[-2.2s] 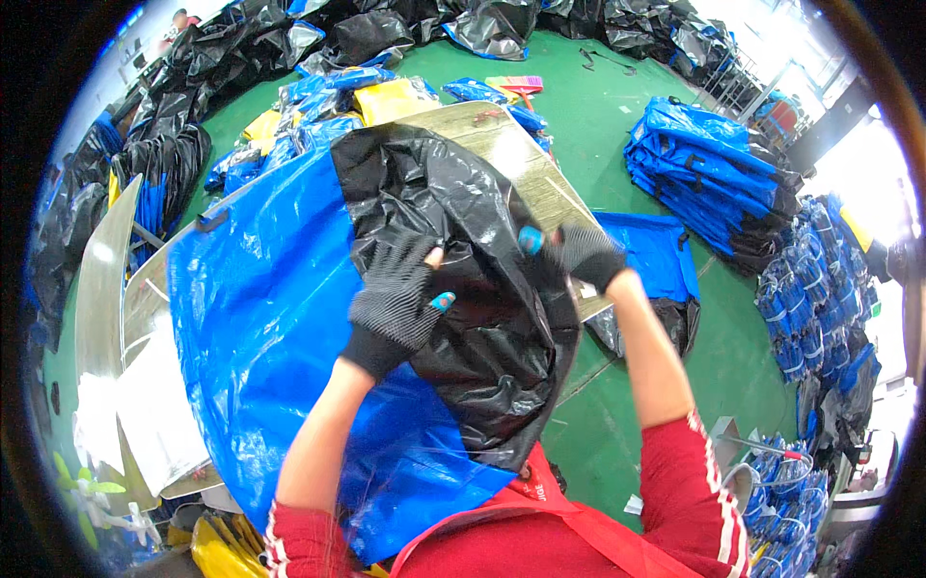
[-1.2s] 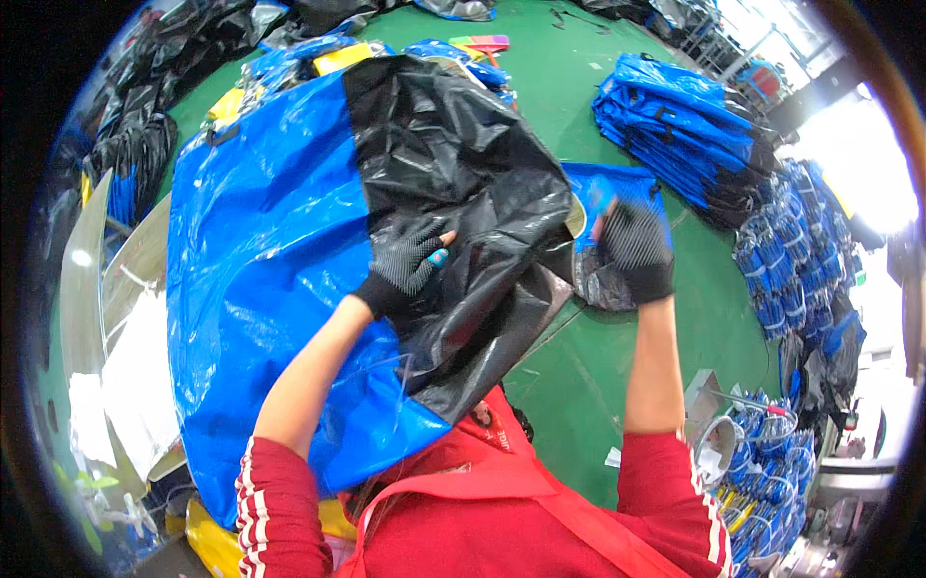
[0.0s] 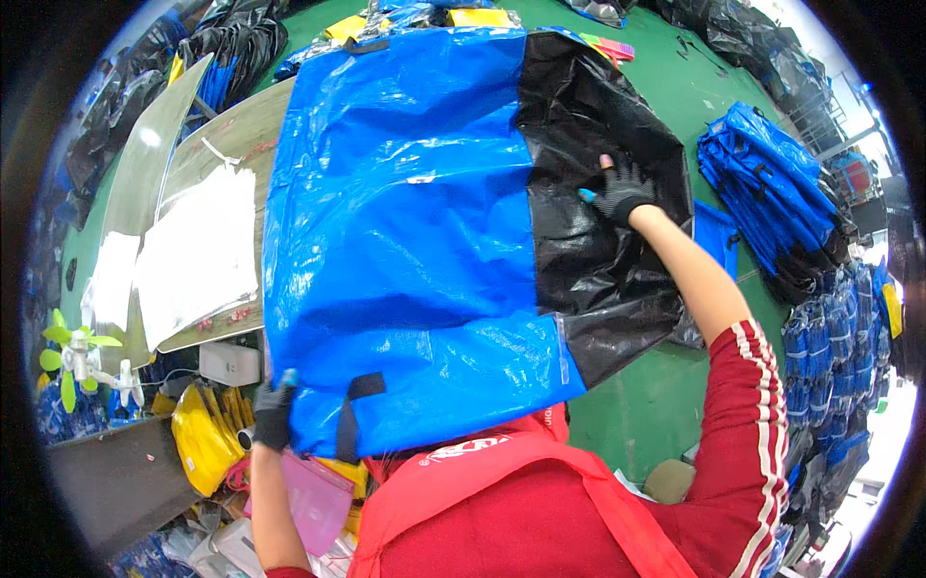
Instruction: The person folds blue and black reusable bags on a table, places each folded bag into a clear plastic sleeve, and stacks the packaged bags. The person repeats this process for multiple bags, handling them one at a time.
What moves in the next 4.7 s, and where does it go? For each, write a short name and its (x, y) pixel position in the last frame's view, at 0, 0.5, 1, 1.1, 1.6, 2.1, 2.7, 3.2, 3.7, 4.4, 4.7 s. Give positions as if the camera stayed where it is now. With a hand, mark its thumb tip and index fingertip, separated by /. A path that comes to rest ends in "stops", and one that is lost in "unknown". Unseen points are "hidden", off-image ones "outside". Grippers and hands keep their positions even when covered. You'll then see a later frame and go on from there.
blue and black reusable bag: (456, 238) (438, 215) (455, 219) (456, 216) (442, 195) (454, 228) (460, 240) (455, 248) (486, 214) (473, 216) (481, 192)
left hand: (273, 377)/(267, 371) (503, 376)/(517, 336) (309, 122)/(285, 118) (298, 131)/(288, 139) (268, 128)/(246, 126) (455, 171)/(458, 148) (319, 122)/(313, 115) (439, 171)/(442, 131) (468, 182)/(475, 145) (510, 182)/(511, 144) (537, 231)/(555, 203)
right hand: (586, 193)/(608, 156) (559, 150)/(567, 137) (540, 132)/(568, 107) (538, 129)/(565, 105) (546, 113)/(540, 91) (559, 159)/(537, 134) (530, 178)/(538, 164) (552, 188)/(565, 146) (680, 128)/(697, 96) (626, 238)/(614, 215) (595, 190)/(602, 188)

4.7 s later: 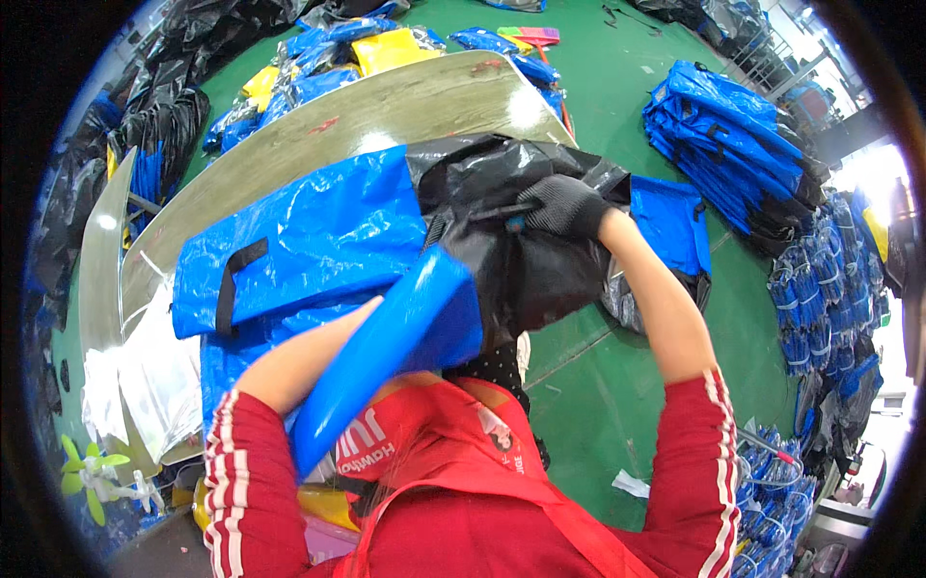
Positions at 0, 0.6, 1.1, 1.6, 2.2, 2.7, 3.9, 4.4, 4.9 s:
blue and black reusable bag: (398, 267) (348, 279) (390, 280) (401, 276) (409, 292) (381, 304) (381, 309) (416, 296) (414, 287)
left hand: (468, 290)/(481, 255) (203, 400)/(207, 401) (241, 378)/(223, 351) (448, 272)/(466, 242) (413, 370)/(438, 352) (244, 422)/(216, 404) (205, 342)/(210, 342) (253, 324)/(241, 302) (501, 283)/(487, 231)
right hand: (518, 235)/(528, 226) (510, 232)/(543, 220) (513, 249)/(537, 220) (517, 281)/(513, 243) (485, 215)/(497, 210) (499, 199)/(521, 196) (495, 207)/(523, 207) (492, 210)/(516, 209) (568, 208)/(579, 188)

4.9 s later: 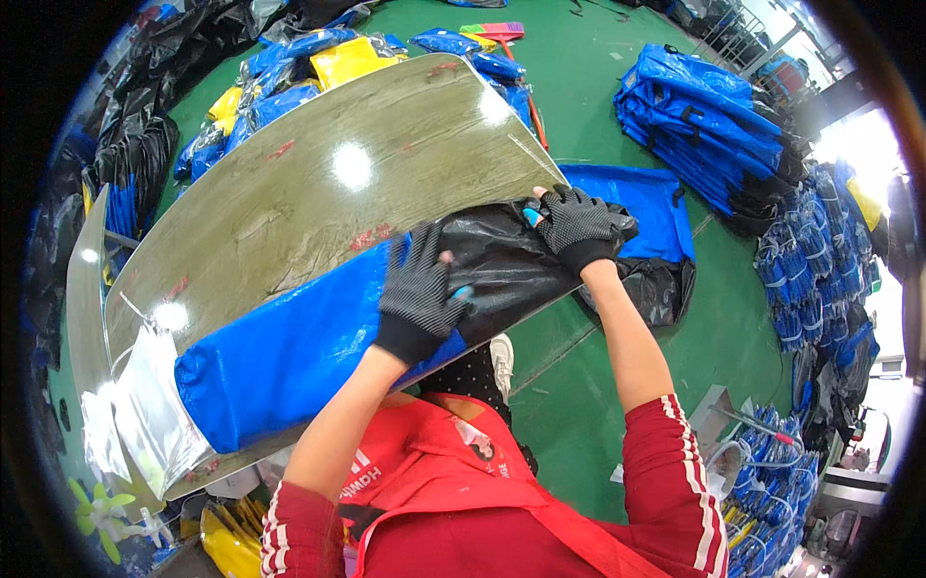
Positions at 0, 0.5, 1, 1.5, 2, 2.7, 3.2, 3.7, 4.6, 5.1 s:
blue and black reusable bag: (383, 311) (351, 330) (325, 344) (338, 351) (322, 353) (375, 289) (396, 279) (410, 286) (407, 373) (416, 396)
left hand: (471, 299)/(451, 246) (489, 287)/(471, 227) (378, 335)/(367, 283) (256, 378)/(222, 350) (214, 419)/(222, 404) (462, 331)/(488, 286) (490, 300)/(520, 257) (447, 242)/(459, 206) (283, 369)/(272, 337) (338, 389)/(336, 352)
right hand: (536, 213)/(546, 190) (479, 285)/(500, 237) (381, 306)/(392, 237) (345, 339)/(345, 276) (322, 384)/(302, 349) (372, 389)/(352, 365) (390, 399)/(375, 375) (481, 284)/(508, 272) (466, 387)/(456, 357) (461, 391)/(450, 368)

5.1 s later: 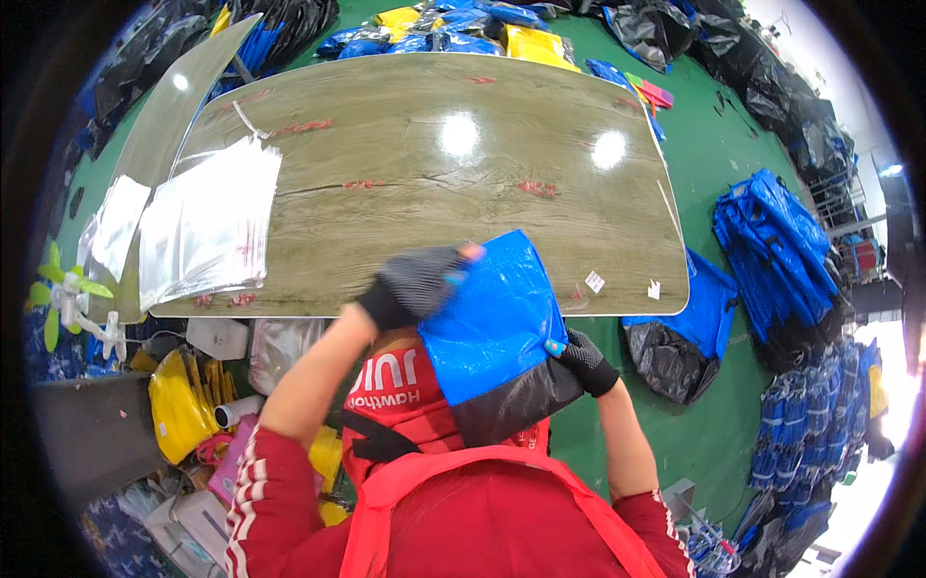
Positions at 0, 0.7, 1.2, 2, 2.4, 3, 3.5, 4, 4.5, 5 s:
blue and black reusable bag: (499, 335) (490, 333) (507, 329) (497, 288) (493, 293) (394, 347) (407, 346) (430, 352) (430, 357) (453, 364)
clear plastic sleeve: hidden hidden (214, 222) (320, 208) (319, 220) (342, 213) (405, 184) (428, 191) (439, 207) (482, 253)
left hand: (458, 284)/(474, 253) (506, 309)/(519, 257) (227, 218)/(216, 218) (374, 270)/(361, 259) (367, 260)/(359, 249) (374, 286)/(372, 280) (376, 296)/(375, 261) (396, 290)/(392, 264) (390, 288)/(367, 255) (396, 336)/(406, 325)
right hand: (550, 346)/(536, 327) (543, 343)/(532, 328) (568, 345)/(552, 329) (567, 289)/(557, 268) (554, 278)/(542, 275) (476, 236)/(463, 249) (486, 266)/(472, 280) (498, 284)/(508, 302) (477, 297)/(477, 293) (505, 387)/(504, 394)

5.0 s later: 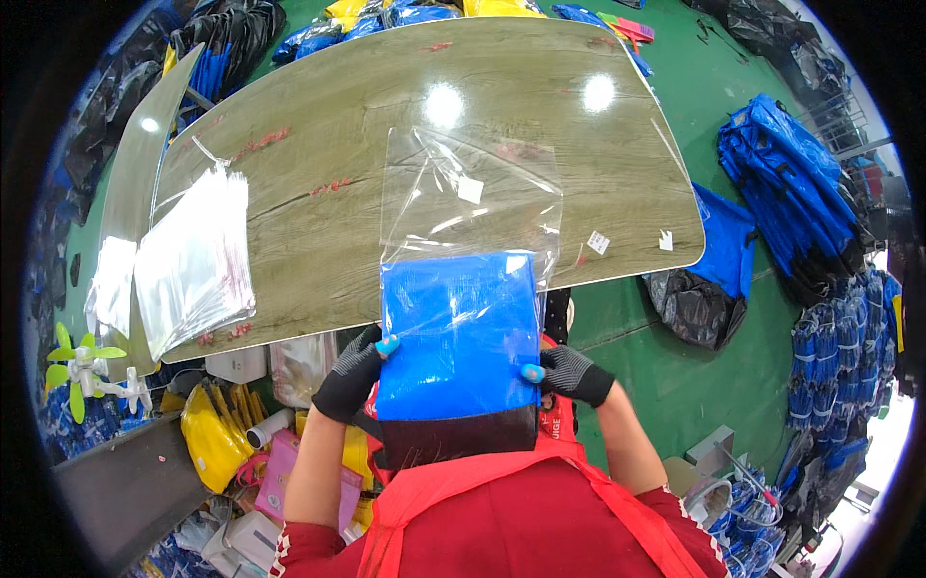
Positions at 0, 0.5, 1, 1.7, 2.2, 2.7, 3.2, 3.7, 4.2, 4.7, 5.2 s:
blue and black reusable bag: (459, 354) (464, 347) (471, 345) (462, 362) (466, 364) (463, 363) (460, 361) (467, 362) (443, 336) (462, 317) (494, 364)
clear plastic sleeve: (469, 231) (471, 250) (470, 252) (458, 292) (465, 316) (463, 310) (463, 336) (465, 352) (441, 347) (468, 361) (486, 424)
left hand: (391, 339)/(404, 322) (410, 403)/(385, 368) (386, 331)/(384, 306) (427, 406)/(414, 354) (419, 401)/(420, 356) (411, 361)/(407, 331) (409, 359)/(409, 322) (429, 382)/(419, 337) (397, 384)/(393, 335) (412, 318)/(369, 215) (495, 390)/(408, 260)
right hand: (518, 370)/(519, 374) (522, 398)/(527, 363) (530, 379)/(528, 351) (538, 375)/(531, 329) (519, 395)/(516, 337) (518, 395)/(518, 340) (516, 382)/(510, 346) (528, 369)/(527, 324) (535, 334)/(534, 282) (537, 278)/(548, 232) (557, 380)/(527, 268)

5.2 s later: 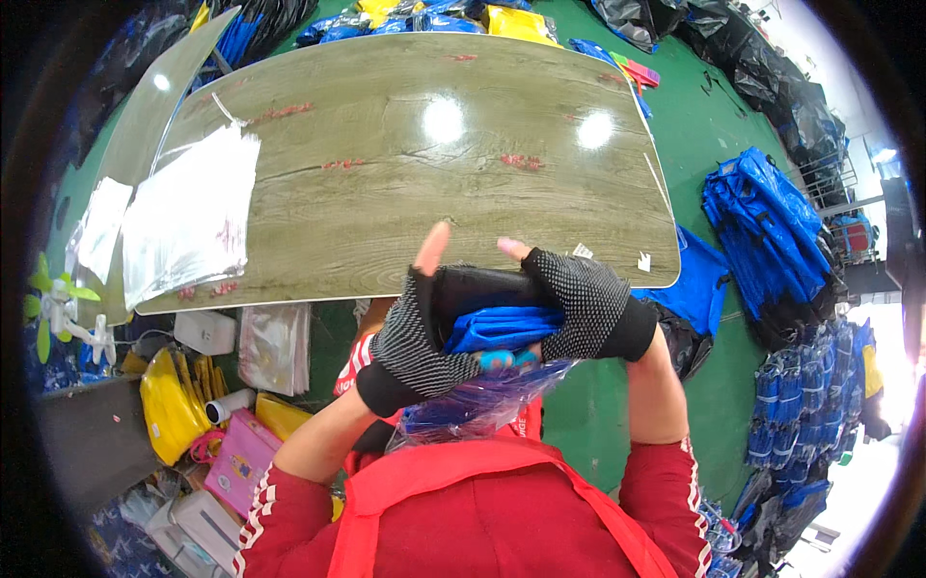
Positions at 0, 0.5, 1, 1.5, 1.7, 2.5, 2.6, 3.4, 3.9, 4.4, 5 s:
blue and black reusable bag: (485, 340) (513, 345) (513, 358) (449, 307) (447, 319) (444, 331) (446, 336) (468, 337) (493, 296) (479, 307) (462, 315)
clear plastic sleeve: (470, 397) (506, 394) (506, 401) (448, 341) (442, 347) (441, 340) (446, 349) (460, 359) (482, 317) (473, 321) (460, 319)
left hand: (485, 362)/(419, 231) (492, 393)/(480, 333) (492, 395)/(489, 349) (413, 288)/(401, 259) (404, 289)/(379, 245) (389, 282)/(383, 252) (422, 302)/(399, 253) (472, 311)/(456, 289) (463, 255)/(461, 220) (429, 211)/(427, 214) (427, 199)/(417, 203)
right hand: (540, 365)/(524, 257) (552, 373)/(541, 265) (529, 375)/(498, 306) (535, 297)/(529, 254) (521, 290)/(515, 268) (508, 252)/(513, 236) (484, 283)/(494, 241) (476, 287)/(482, 220) (578, 273)/(576, 256) (574, 236)/(570, 233) (555, 214)/(544, 210)

